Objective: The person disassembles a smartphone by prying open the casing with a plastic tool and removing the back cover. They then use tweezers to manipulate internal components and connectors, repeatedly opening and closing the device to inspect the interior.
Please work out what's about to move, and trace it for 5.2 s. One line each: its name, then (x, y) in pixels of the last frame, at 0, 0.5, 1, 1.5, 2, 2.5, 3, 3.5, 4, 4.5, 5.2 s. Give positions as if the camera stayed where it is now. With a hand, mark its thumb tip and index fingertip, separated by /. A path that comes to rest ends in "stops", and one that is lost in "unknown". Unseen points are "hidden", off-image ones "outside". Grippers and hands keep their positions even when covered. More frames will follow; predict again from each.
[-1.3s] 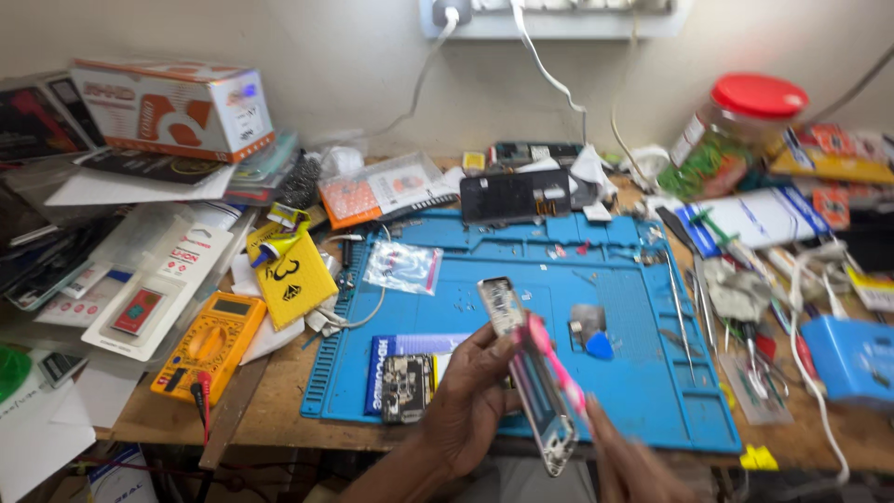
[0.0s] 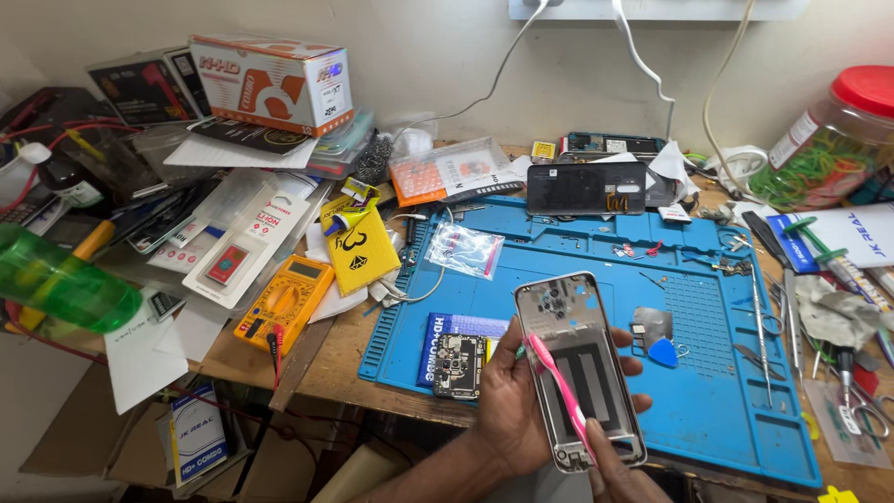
silver phone back cover: (578, 370) (598, 387) (588, 376) (582, 397) (601, 434) (618, 413) (600, 394) (606, 399) (445, 282) (387, 289) (413, 289)
pink toothbrush: (566, 395) (574, 422) (565, 422) (744, 394) (714, 323) (742, 364) (703, 420) (664, 427) (788, 380) (794, 393) (744, 365)
left hand: (512, 311)/(609, 316) (544, 317)/(644, 343) (536, 314)/(629, 330) (554, 325)/(638, 338) (601, 355)/(679, 403) (619, 441)/(597, 351) (584, 390)/(597, 353) (588, 384)/(611, 354) (427, 302)/(433, 273) (374, 293)/(381, 270) (376, 294)/(403, 276)
right hand: (589, 466)/(594, 427) (597, 474)/(603, 436) (605, 465)/(610, 424) (753, 483)/(769, 439) (708, 395)/(712, 359) (710, 427)/(711, 392) (747, 495)/(746, 445) outside/(706, 462) (808, 421)/(819, 380) (666, 352)/(669, 324) (610, 332)/(612, 305)

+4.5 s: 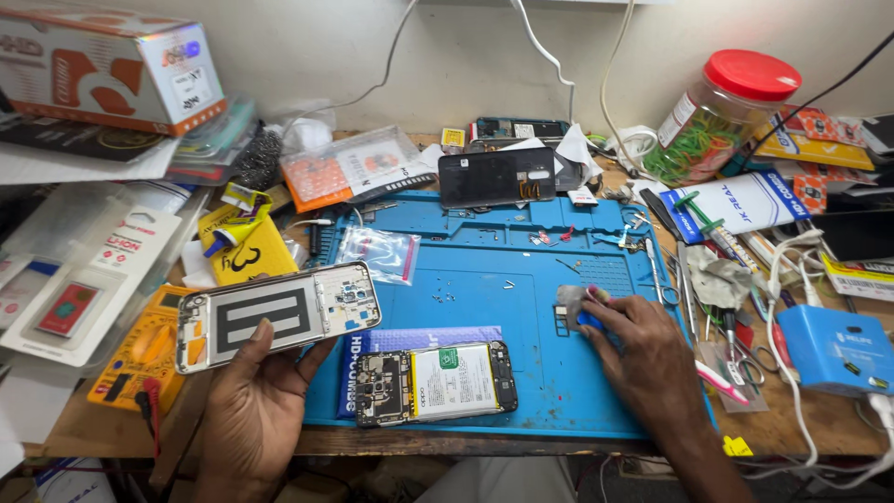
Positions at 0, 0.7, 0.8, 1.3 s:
silver phone back cover: (278, 316) (311, 311) (345, 324) (393, 260)
pink toothbrush: (694, 366) (651, 344) stops
left hand: (260, 325)/(268, 292) (263, 326)/(298, 296) (308, 338)/(338, 310) (343, 308)/(330, 242)
right hand: (581, 335)/(582, 306) (529, 322)/(529, 294) (508, 349)/(508, 307) (501, 311)/(501, 267)

